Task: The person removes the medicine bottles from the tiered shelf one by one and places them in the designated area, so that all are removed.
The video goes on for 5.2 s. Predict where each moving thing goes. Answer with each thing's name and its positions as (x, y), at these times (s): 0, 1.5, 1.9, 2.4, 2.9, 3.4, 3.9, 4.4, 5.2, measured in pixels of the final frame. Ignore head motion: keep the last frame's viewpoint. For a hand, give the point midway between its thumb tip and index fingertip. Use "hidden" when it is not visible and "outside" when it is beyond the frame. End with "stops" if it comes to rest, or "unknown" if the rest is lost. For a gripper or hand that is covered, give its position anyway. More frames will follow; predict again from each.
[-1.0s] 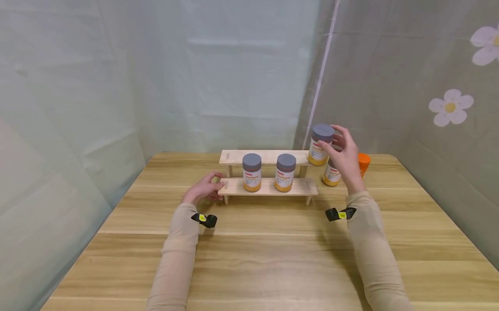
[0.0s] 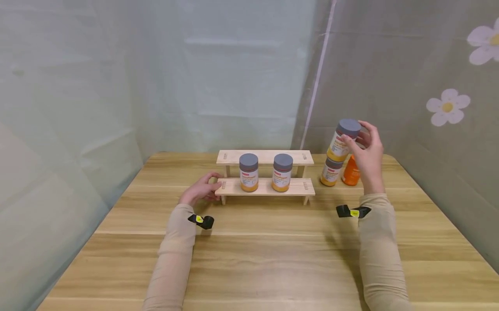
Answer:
gray-capped bottle with white and yellow label: (343, 141) (389, 144) (387, 152) (387, 161) (381, 168) stops
right hand: (343, 127) (389, 134) (387, 141) (386, 151) (381, 159) (381, 164) stops

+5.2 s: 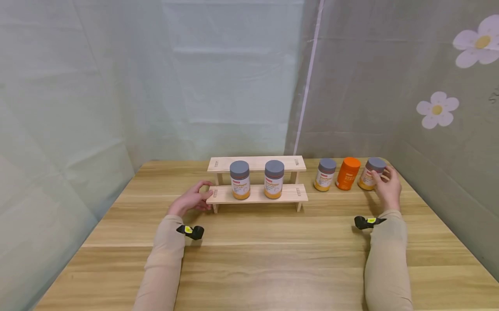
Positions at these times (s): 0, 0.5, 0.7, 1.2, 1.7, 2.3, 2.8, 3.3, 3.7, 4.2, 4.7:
right hand: (374, 167) (379, 161) (381, 159) (381, 148) (370, 144) (349, 145) (339, 146) (331, 144) (323, 144) (312, 147) (293, 158)

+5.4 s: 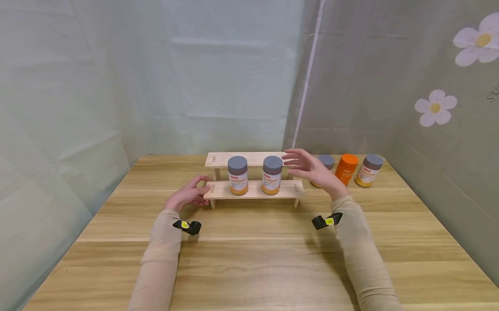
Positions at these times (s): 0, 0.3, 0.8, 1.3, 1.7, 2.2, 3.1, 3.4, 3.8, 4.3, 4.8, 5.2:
gray-capped bottle with white and yellow label: (272, 175) (272, 175) (272, 175) (271, 175) (270, 175) (271, 175) (282, 171) (292, 166) (302, 163) (314, 162) (324, 164) (328, 168)
right hand: (279, 161) (274, 164) (266, 165) (264, 165) (263, 167) (263, 166) (276, 161) (286, 155) (296, 153) (309, 152) (318, 155) (323, 160)

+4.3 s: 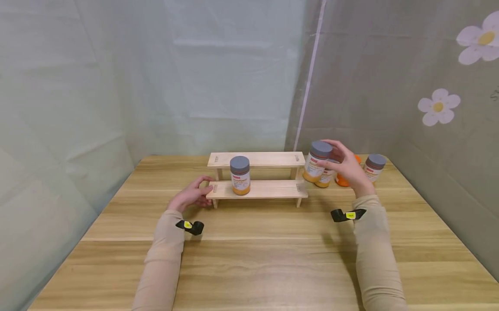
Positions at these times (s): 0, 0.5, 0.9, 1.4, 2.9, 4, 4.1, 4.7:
gray-capped bottle with white and yellow label: (317, 162) (326, 164) (330, 168) (331, 176) (330, 185) stops
right hand: (311, 151) (320, 155) (325, 159) (325, 170) (326, 178) (328, 157) (327, 156) (312, 153)

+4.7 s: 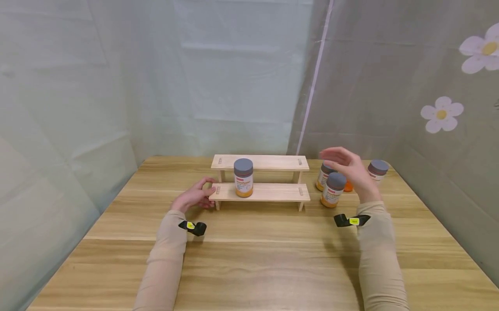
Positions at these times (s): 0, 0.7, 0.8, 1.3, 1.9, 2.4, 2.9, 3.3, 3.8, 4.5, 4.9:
gray-capped bottle with white and yellow label: (243, 178) (243, 178) (243, 178) (243, 178) (243, 178) (243, 178) (243, 178) (243, 178) (245, 179) (251, 175) (257, 175)
right hand: (315, 157) (293, 161) (288, 162) (272, 168) (261, 175) (250, 171) (240, 176) (236, 175) (236, 176) (243, 173) (248, 173)

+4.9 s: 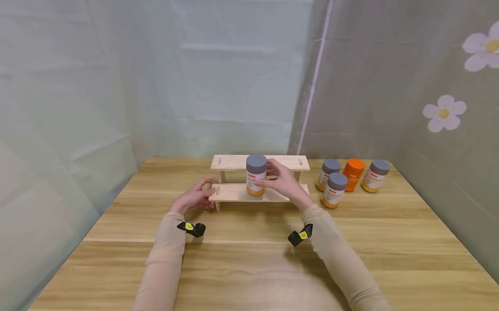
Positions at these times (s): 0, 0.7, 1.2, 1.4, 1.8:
gray-capped bottle with white and yellow label: (257, 175) (264, 173) (271, 171) (277, 168) (294, 161)
right hand: (247, 173) (256, 170) (264, 168) (270, 166) (287, 158)

